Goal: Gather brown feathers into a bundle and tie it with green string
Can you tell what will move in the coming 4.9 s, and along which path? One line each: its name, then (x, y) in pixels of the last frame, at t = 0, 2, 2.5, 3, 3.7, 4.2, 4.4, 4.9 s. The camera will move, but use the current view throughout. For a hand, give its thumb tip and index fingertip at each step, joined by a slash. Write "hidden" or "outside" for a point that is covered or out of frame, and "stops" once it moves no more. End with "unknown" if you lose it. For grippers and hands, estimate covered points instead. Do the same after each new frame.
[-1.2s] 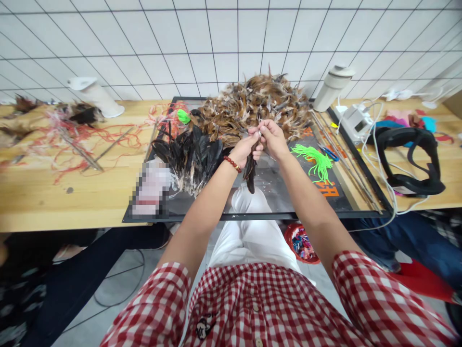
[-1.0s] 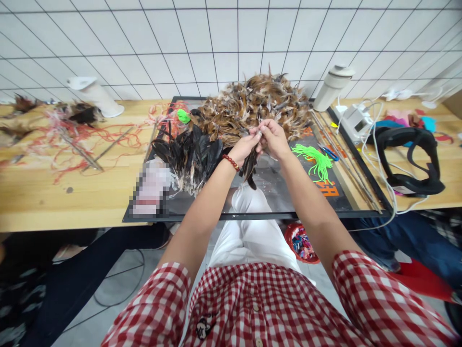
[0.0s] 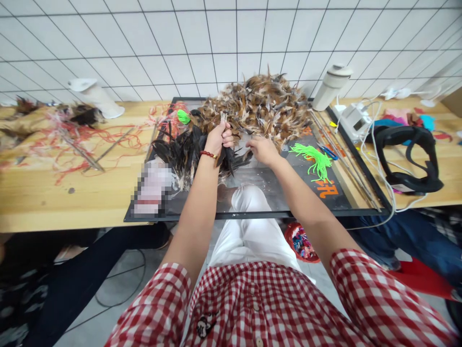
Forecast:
bundle of dark brown feathers: (225, 147) (237, 155) (237, 151) (241, 153) (248, 157) (228, 148) stops
left hand: (225, 118)/(228, 128) (244, 122)/(247, 139) (239, 120)/(244, 133) unknown
right hand: (252, 148)/(245, 148) (256, 126)/(254, 130) (331, 272)/(325, 270) unknown

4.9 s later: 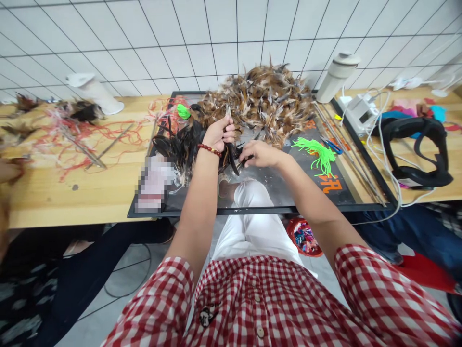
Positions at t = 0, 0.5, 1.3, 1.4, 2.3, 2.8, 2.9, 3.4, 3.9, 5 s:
bundle of dark brown feathers: (229, 144) (227, 142) (252, 146) (250, 145) (231, 142) (238, 150) (246, 150) (249, 155) (250, 157) (245, 158)
single dark feather: hidden hidden hidden hidden (251, 149) (269, 144) (259, 150) hidden hidden hidden
left hand: (232, 110)/(231, 122) (228, 108)/(226, 120) (253, 114)/(255, 121) (253, 114)/(253, 123) (226, 103)/(232, 112) (241, 108)/(243, 122) (251, 113)/(249, 126) (259, 124)/(257, 131) (266, 127)/(264, 137) (251, 123)/(253, 131)
right hand: (245, 163)/(240, 163) (254, 134)/(251, 134) (251, 127)/(251, 130) (254, 123)/(252, 122) (267, 160)/(266, 159) (264, 117)/(267, 112) (256, 121)/(260, 117) (255, 123)/(259, 118) (259, 124)/(256, 126) (297, 147)/(299, 144)

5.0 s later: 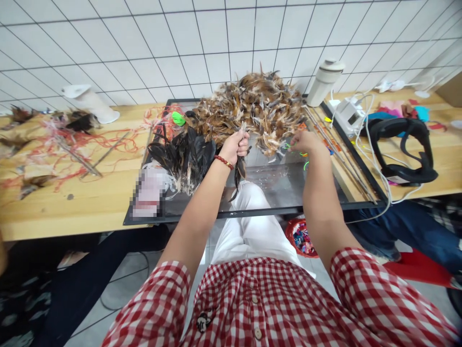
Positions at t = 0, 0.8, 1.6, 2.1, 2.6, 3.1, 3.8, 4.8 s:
bundle of dark brown feathers: (240, 162) (243, 158) (245, 159) (250, 160) (249, 163) (245, 152) (237, 154) (244, 153)
piece of green string: hidden (310, 132) (282, 135) (261, 136) (266, 146) (253, 136) (251, 132) (251, 129)
left hand: (244, 127)/(247, 136) (249, 125)/(247, 136) (253, 124)/(249, 135) (260, 128)/(256, 138) (274, 150)/(265, 158) (251, 118)/(249, 140) (243, 126)/(242, 134) (251, 119)/(250, 132)
right hand: (291, 149)/(292, 146) (316, 113)/(315, 113) unknown

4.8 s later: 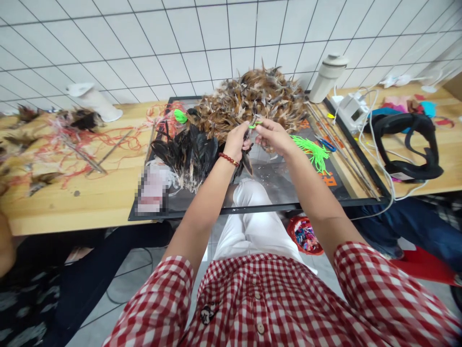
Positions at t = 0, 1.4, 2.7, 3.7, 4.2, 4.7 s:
bundle of dark brown feathers: (246, 150) (244, 148) (252, 147) (243, 138) (255, 151) (252, 150)
piece of green string: (253, 126) (267, 127) (269, 152) (274, 134) (270, 135) (265, 137)
left hand: (253, 116)/(252, 129) (265, 126)/(259, 136) (253, 155)/(263, 145) (249, 115)/(253, 112) (268, 126)/(265, 133) (268, 128)/(264, 137)
right hand: (250, 127)/(252, 127) (259, 110)/(263, 122) (264, 138)/(262, 138) (277, 109)/(272, 115) (266, 119)/(256, 106) (263, 120)/(255, 124)

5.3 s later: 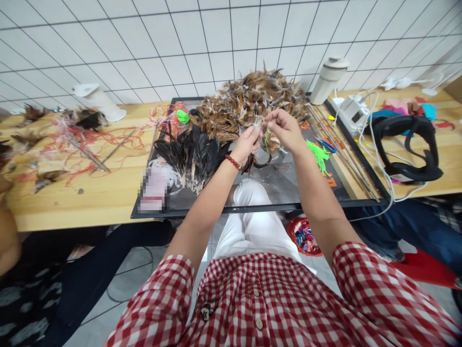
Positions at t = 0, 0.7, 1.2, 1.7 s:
piece of green string: (267, 140) (270, 138) (269, 145) (263, 128)
left hand: (263, 125)/(259, 136) (272, 142)/(264, 150) (268, 147)/(261, 154) (252, 116)/(257, 126)
right hand: (264, 121)/(264, 121) (268, 135)/(267, 135) (266, 138)/(265, 141) (264, 126)/(266, 127)

